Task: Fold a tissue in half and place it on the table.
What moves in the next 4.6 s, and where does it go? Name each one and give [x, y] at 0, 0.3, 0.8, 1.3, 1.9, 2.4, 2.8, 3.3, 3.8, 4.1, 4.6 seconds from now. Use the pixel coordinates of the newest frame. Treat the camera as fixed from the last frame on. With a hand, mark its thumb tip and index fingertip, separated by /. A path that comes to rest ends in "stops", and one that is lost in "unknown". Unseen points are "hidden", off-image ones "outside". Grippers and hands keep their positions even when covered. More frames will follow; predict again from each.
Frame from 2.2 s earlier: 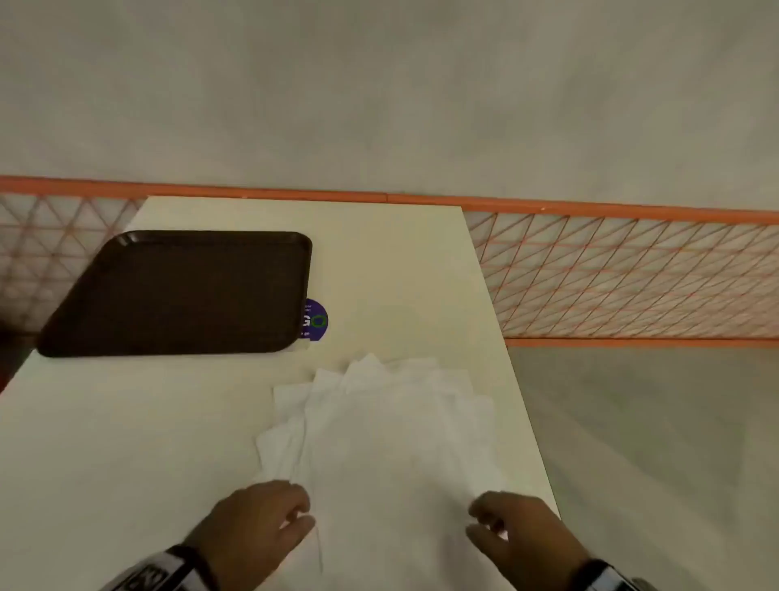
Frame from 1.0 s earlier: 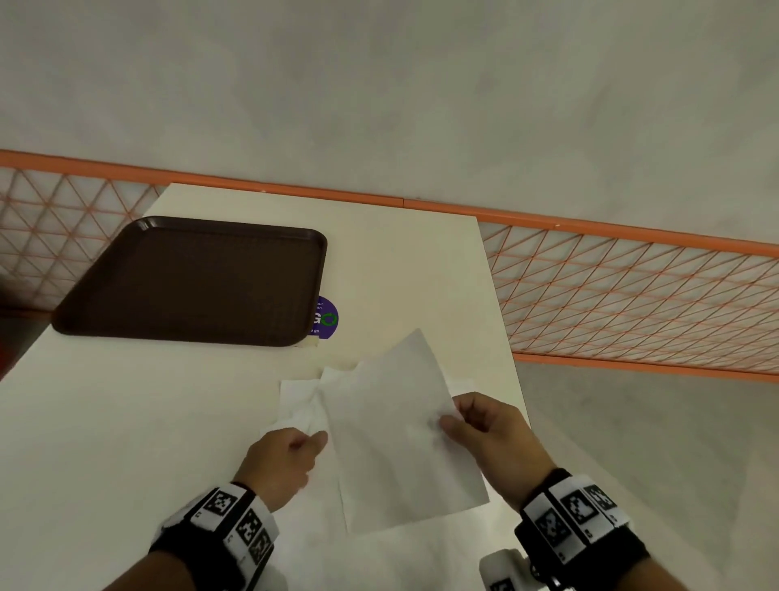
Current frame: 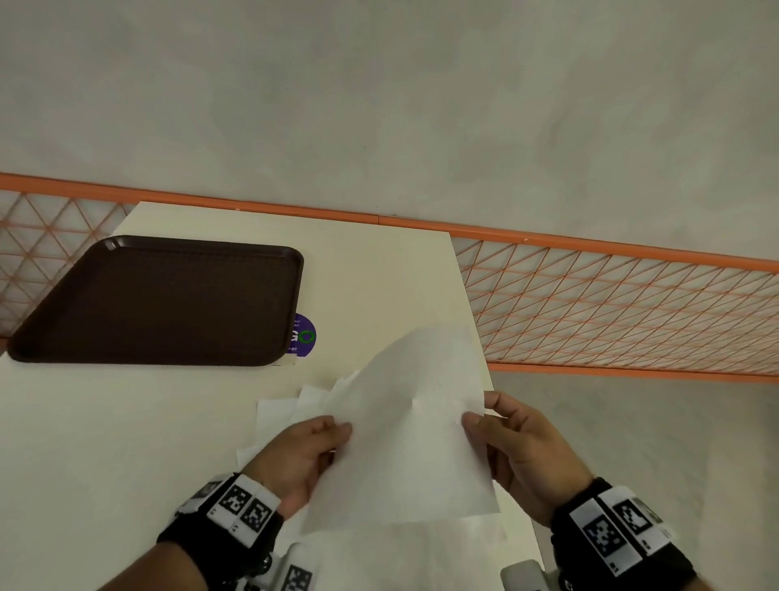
white paper tissue: [408, 441] [389, 446] [368, 438] [337, 451] [353, 469] [369, 453] [372, 451] [375, 444] [370, 455] [375, 435] [377, 413]
left hand: [354, 432]/[360, 431] [318, 416]/[330, 410] [307, 417]/[320, 409] [273, 422]/[291, 420] [306, 426]/[315, 417] [361, 451]/[353, 455] [343, 456]/[327, 446] [348, 436]/[344, 425] [343, 429]/[339, 408] [354, 424]/[352, 421] [325, 380]/[304, 404]
right hand: [465, 421]/[452, 406] [456, 433]/[450, 428] [444, 421]/[436, 411] [433, 429]/[424, 429] [417, 450]/[417, 430] [381, 456]/[377, 417] [413, 454]/[418, 456] [404, 437]/[408, 426] [413, 432]/[412, 433] [419, 398]/[423, 406] [431, 379]/[430, 390]

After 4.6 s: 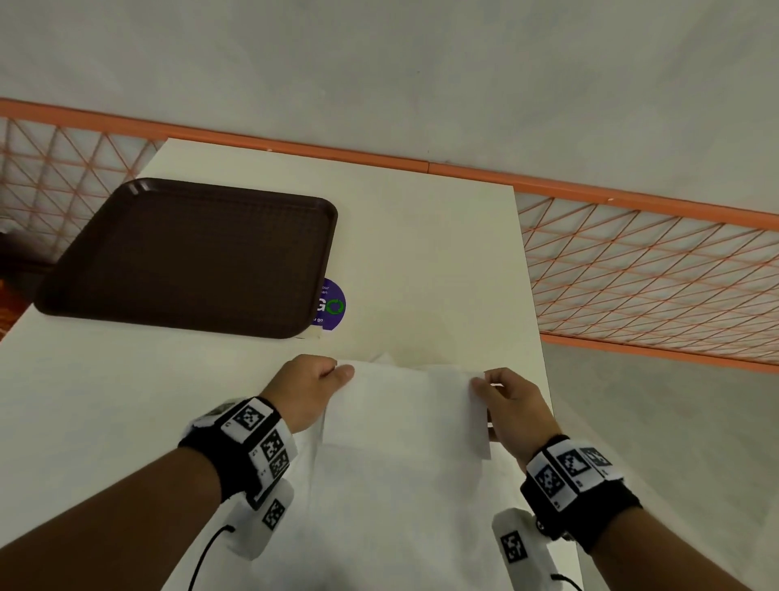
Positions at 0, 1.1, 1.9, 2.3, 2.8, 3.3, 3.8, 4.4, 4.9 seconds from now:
white paper tissue: [407, 412] [427, 290] [432, 290] [428, 295] stops
white paper tissue: hidden hidden hidden hidden [392, 446] [382, 444] [383, 452] [381, 451] [388, 419]
left hand: [349, 366]/[324, 392] [378, 256]/[363, 272] [423, 299]/[413, 282] [403, 336]/[394, 326] [339, 411]/[314, 397] [317, 402]/[318, 377] [310, 398]/[314, 377] [306, 385]/[310, 381] [319, 412]/[325, 381]
right hand: [475, 378]/[472, 390] [483, 272]/[482, 275] [445, 304]/[446, 280] [445, 347]/[443, 337] [448, 449]/[466, 435] [462, 436]/[447, 430] [449, 447]/[443, 435] [459, 438]/[452, 426] [471, 430]/[492, 375]

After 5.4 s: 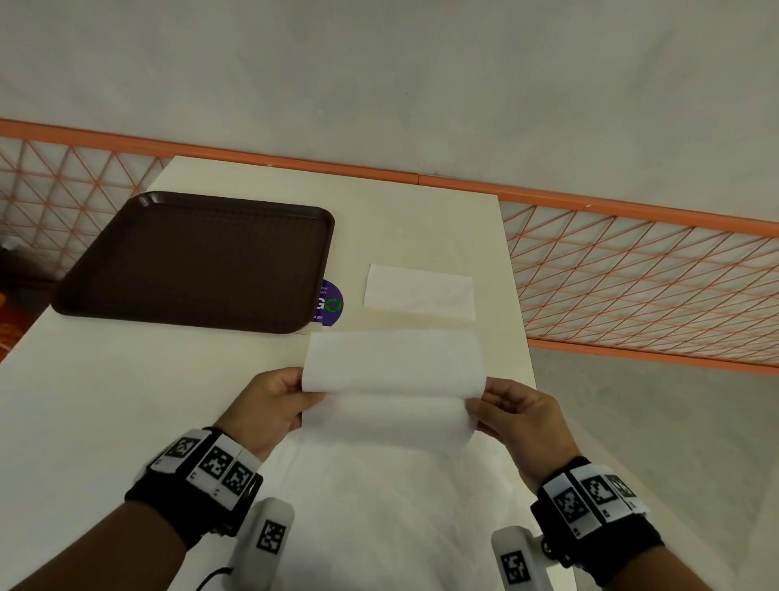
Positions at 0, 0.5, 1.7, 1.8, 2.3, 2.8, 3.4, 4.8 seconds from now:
white paper tissue: [392, 388] [391, 428] [386, 428] [387, 429] [397, 430] [393, 438] [402, 435] [422, 371]
left hand: [325, 393]/[337, 379] [311, 385]/[322, 375] [368, 392]/[373, 394] [366, 385]/[368, 392] [366, 404]/[363, 395] [380, 449]/[367, 442] [384, 434]/[374, 393] [370, 358]/[375, 362]
right hand: [471, 406]/[466, 388] [476, 400]/[475, 403] [398, 398]/[399, 400] [408, 400]/[414, 403] [438, 424]/[453, 441] [410, 467]/[416, 442] [423, 431]/[428, 401] [465, 363]/[462, 368]

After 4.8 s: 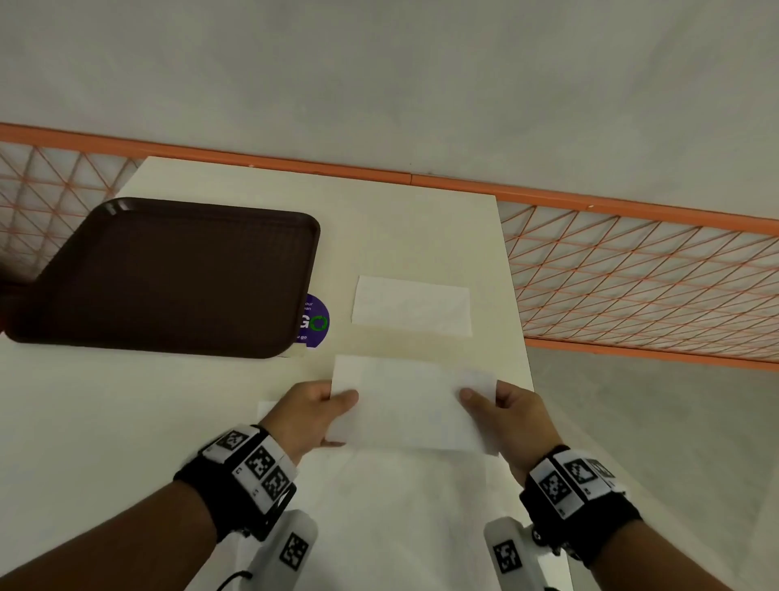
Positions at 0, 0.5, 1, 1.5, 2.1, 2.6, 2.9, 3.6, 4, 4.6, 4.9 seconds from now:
white paper tissue: [413, 405] [418, 303] [416, 305] stops
white paper tissue: hidden hidden hidden hidden [378, 488] [377, 493] [370, 484] [381, 489] [341, 515] [354, 526] [369, 514]
left hand: [355, 390]/[362, 394] [364, 281]/[351, 299] [368, 282]/[353, 292] [362, 286]/[344, 291] [373, 451]/[352, 437] [368, 476]/[350, 453] [362, 476]/[337, 478] [333, 451]/[337, 460] [304, 425]/[331, 462] [341, 481]/[335, 434] [339, 459]/[329, 473]
right hand: [460, 395]/[458, 399] [460, 295]/[466, 304] [458, 296]/[468, 307] [459, 297]/[483, 306] [386, 469]/[406, 436] [394, 469]/[403, 456] [384, 473]/[388, 444] [451, 467]/[449, 474] outside outside [397, 553]/[403, 540]

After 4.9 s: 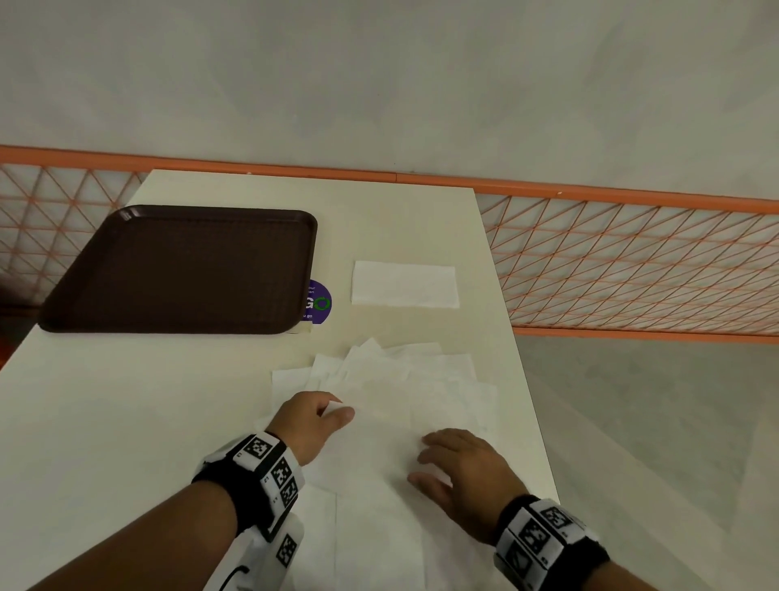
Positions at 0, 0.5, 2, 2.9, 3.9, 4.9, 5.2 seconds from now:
white paper tissue: [380, 448] [380, 448] [396, 438] [407, 347] [407, 286] stops
left hand: [351, 408]/[342, 423] [378, 399]/[377, 412] [377, 437]/[355, 405] [360, 325]/[357, 338] [364, 263]/[354, 272] [411, 423]/[401, 387] [414, 433]/[399, 399]
right hand: [406, 466]/[411, 468] [391, 439]/[405, 442] [430, 443]/[431, 407] [452, 333]/[463, 348] [446, 276]/[457, 283] [419, 424]/[427, 393] [447, 432]/[471, 409]

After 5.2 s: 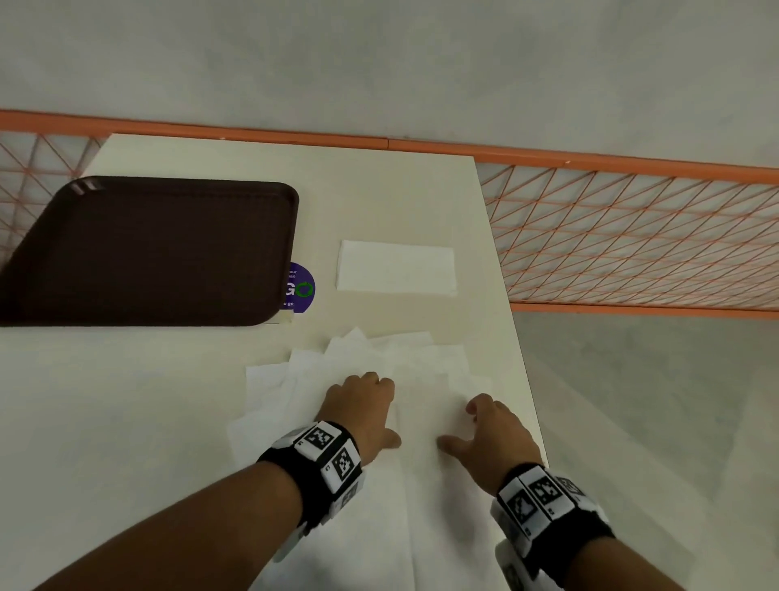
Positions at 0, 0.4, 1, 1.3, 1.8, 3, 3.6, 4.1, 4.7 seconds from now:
white paper tissue: [432, 457] [432, 457] [427, 444] [426, 403] [408, 409] [394, 422] [381, 418] [367, 424] [372, 426]
left hand: [403, 436]/[388, 396] [402, 433]/[388, 397] [389, 419]/[381, 396] [373, 388]/[364, 389] [348, 381]/[346, 400] [348, 405]/[344, 402] [325, 395]/[315, 380] [360, 434]/[367, 385] [359, 407]/[352, 382]
right hand: [439, 434]/[466, 406] [456, 418]/[466, 410] [472, 395]/[475, 401] [449, 328]/[455, 332] [373, 434]/[371, 439] [445, 403]/[452, 402] [431, 380]/[428, 362] [368, 429]/[376, 385] [391, 421]/[395, 404]

